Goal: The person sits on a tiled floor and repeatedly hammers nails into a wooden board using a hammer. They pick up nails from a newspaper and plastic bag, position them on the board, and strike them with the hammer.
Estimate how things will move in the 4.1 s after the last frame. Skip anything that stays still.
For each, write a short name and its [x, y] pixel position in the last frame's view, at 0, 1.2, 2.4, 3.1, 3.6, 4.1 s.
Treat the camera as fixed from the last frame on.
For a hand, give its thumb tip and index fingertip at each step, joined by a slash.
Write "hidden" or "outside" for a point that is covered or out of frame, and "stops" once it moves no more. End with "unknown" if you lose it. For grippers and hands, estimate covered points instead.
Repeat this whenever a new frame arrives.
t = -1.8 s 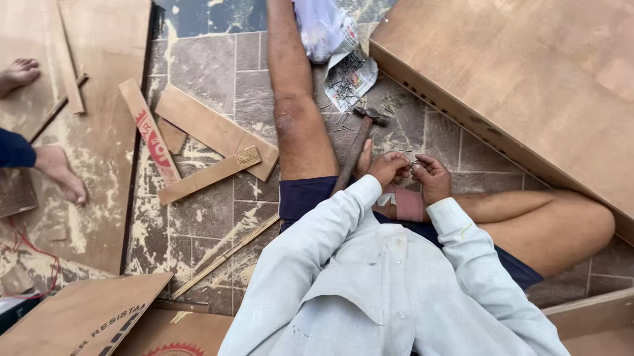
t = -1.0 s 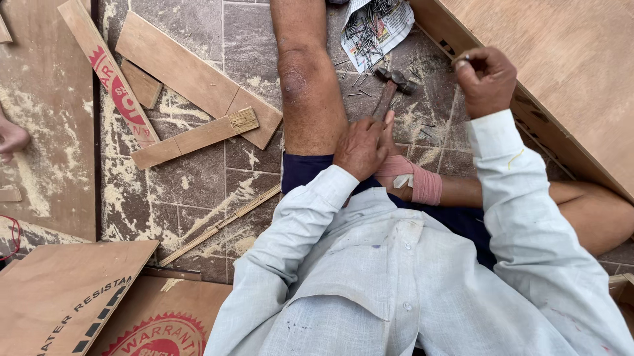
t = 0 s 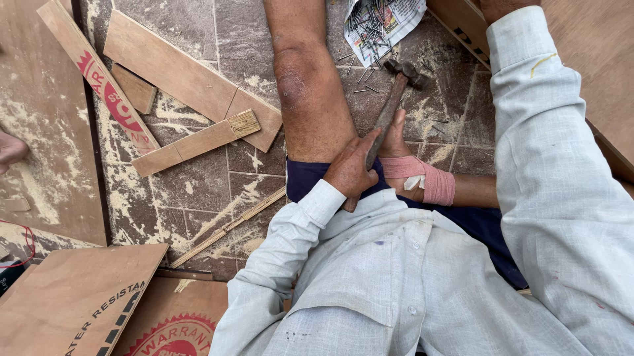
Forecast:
wooden-handled hammer: [384, 122] [421, 35] outside [449, 30] [425, 9] [424, 46]
left hand: [373, 176]/[376, 127] [400, 78]/[390, 34] [362, 54]/outside [408, 44]/[398, 41] [384, 41]/[373, 51] [379, 86]/[370, 91]

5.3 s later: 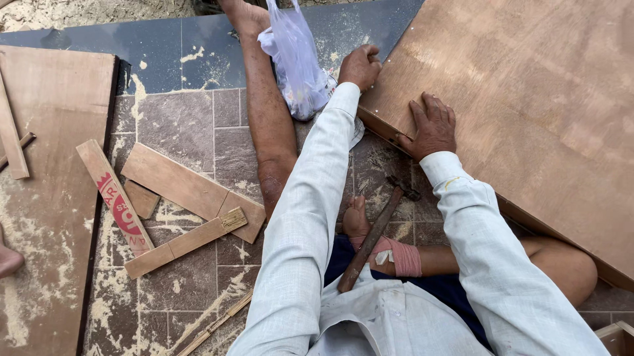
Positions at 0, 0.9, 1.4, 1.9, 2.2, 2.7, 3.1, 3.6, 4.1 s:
wooden-handled hammer: [374, 233] [374, 233] [374, 233] [374, 233] [374, 233] [374, 233] [388, 224] stops
small metal nail: hidden hidden hidden hidden hidden hidden [435, 145] [426, 136] [425, 136]
left hand: [385, 57]/[383, 38] [338, 138]/[339, 132] [338, 135]/[338, 131] [341, 133]/[322, 114] [390, 171]/[381, 161] [381, 200]/[376, 189] [366, 259]/[359, 223] [365, 262]/[355, 227] [367, 242]/[372, 227]

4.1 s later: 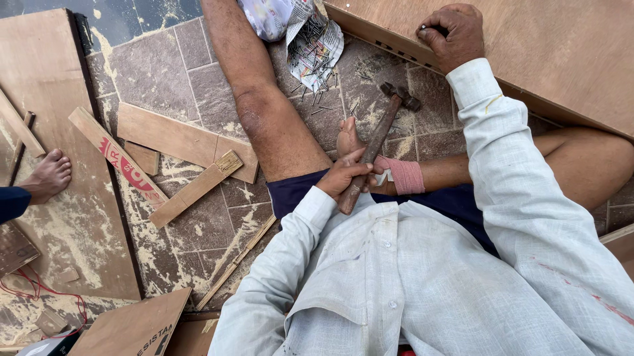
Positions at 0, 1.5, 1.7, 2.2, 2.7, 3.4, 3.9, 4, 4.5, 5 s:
wooden-handled hammer: [376, 141] [393, 87] [393, 65] [396, 85] [377, 83] [379, 49] [386, 22] [316, 8] [364, 68] [369, 69]
small metal nail: [423, 28] hidden [414, 32] hidden hidden [415, 38] stops
left hand: [368, 166]/[374, 150] [381, 122]/[375, 98] [374, 112]/[366, 82] [379, 114]/[375, 94] [363, 101]/[360, 83] [345, 106]/[344, 91] [344, 102]/[349, 96] [327, 126]/[342, 98] [354, 110]/[349, 100] [356, 100]/[350, 108]
right hand: [424, 34]/[426, 31] [414, 38]/[416, 35] [414, 36]/[414, 35] [435, 18]/[425, 8] [449, 20]/outside [447, 18]/outside [446, 20]/outside [447, 21]/outside [449, 22]/outside [452, 19]/outside

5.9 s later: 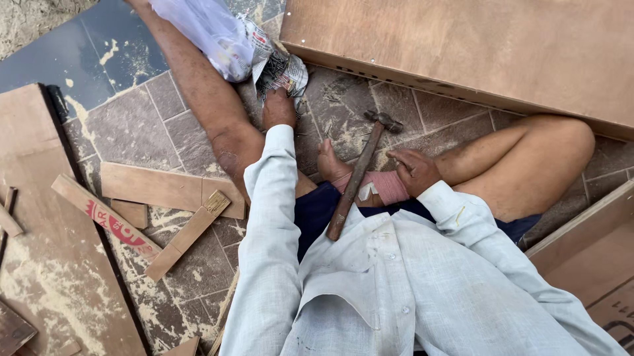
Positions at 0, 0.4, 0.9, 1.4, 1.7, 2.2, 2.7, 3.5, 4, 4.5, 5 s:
wooden-handled hammer: [358, 173] [358, 173] [358, 173] [358, 173] [369, 154] [362, 163] [358, 169] [428, 127] [436, 118] [419, 91] [381, 89]
small metal nail: hidden hidden [346, 125] [380, 144] [395, 128] [465, 78] stops
left hand: [292, 97]/[286, 90] [296, 94]/[294, 90] [339, 120]/[340, 114] [368, 146]/[370, 139] [379, 161]/[370, 137] [356, 193]/[347, 169] [345, 194]/[350, 189] [405, 176]/[395, 145] [401, 177]/[390, 146] [381, 190]/[391, 160] [363, 184]/[369, 158]
right hand: [399, 164]/[390, 152] [373, 151]/[367, 137] [385, 147]/[381, 134] [375, 153]/[373, 135] [397, 141]/[394, 129] [458, 85]/[456, 80] [454, 87]/[455, 82] [447, 84]/[449, 82] [447, 83]/[448, 82] [470, 77]/[483, 44] [467, 77]/[485, 39]

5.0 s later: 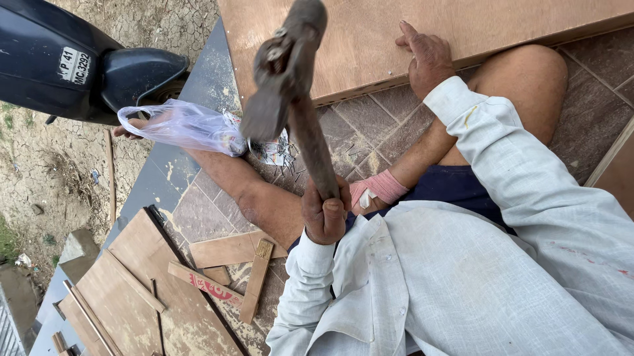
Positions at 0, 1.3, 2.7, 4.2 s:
wooden-handled hammer: [305, 124] [366, 116] [371, 191] [371, 191]
large plywood box: [401, 38] [401, 38] [429, 24] [451, 11]
left hand: [336, 198]/[339, 173] [358, 160]/[362, 166] [353, 91]/[340, 87] [277, 139]/[259, 131]
right hand: [419, 56]/[405, 23] [424, 53]/[412, 16] outside outside

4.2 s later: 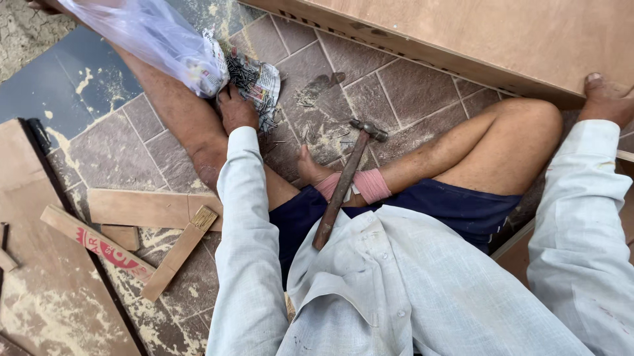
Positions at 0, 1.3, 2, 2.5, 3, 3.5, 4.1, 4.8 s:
wooden-handled hammer: [343, 184] [343, 184] [340, 172] [336, 179] [372, 137] [426, 86] [433, 48] [393, 62]
large plywood box: [466, 40] [449, 22] stops
small metal nail: hidden [372, 129] [462, 50] [458, 53] [454, 52] stops
left hand: [252, 96]/[232, 77] [371, 132]/[369, 123] [343, 188]/[334, 166] [339, 192]/[342, 187] [377, 174]/[369, 144] [419, 135]/[406, 103] [418, 127]/[413, 88] [407, 122]/[401, 99]
right hand: [596, 72]/outside [377, 143]/[377, 126] [459, 54]/[459, 47] [454, 55]/[457, 51] [454, 54]/[459, 41] [448, 54]/[467, 24] [478, 53]/[510, 3] [479, 57]/[513, 1]

